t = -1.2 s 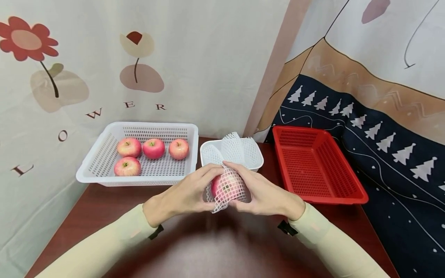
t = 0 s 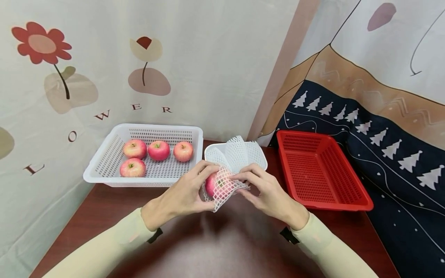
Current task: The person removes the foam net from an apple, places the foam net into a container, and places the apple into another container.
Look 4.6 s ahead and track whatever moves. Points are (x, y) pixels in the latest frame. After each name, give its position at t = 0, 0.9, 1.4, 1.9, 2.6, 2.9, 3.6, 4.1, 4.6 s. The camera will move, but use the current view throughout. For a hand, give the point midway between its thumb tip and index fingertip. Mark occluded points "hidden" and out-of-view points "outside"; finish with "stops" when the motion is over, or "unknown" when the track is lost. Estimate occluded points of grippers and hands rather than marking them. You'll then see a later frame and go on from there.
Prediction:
red apple: (218, 185) (216, 183) (216, 182) (214, 182) (212, 180) (211, 180) (211, 178) (208, 178) (206, 177)
white foam net: (227, 187) (228, 185) (230, 184) (230, 184) (231, 183) (231, 182) (235, 181) (242, 174) (250, 159)
left hand: (214, 187) (213, 185) (214, 184) (213, 183) (211, 183) (210, 182) (208, 180) (205, 180) (203, 179)
right hand: (228, 187) (234, 186) (237, 185) (236, 185) (236, 185) (237, 184) (243, 181) (251, 173) (259, 157)

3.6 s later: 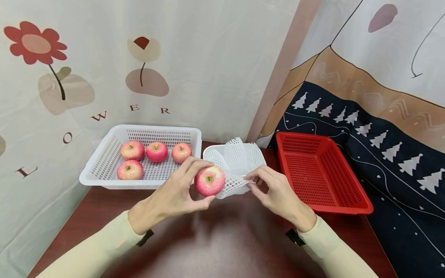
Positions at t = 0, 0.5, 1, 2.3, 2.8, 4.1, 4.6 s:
red apple: (209, 181) (207, 181) (204, 180) (203, 175) (196, 168) (187, 163) (184, 160)
white foam net: (234, 184) (241, 177) (249, 162) (231, 160) stops
left hand: (206, 183) (203, 182) (201, 182) (199, 176) (193, 170) (184, 162) (180, 159)
right hand: (242, 184) (250, 176) (258, 159) (231, 159) (235, 161) (236, 158) (232, 159)

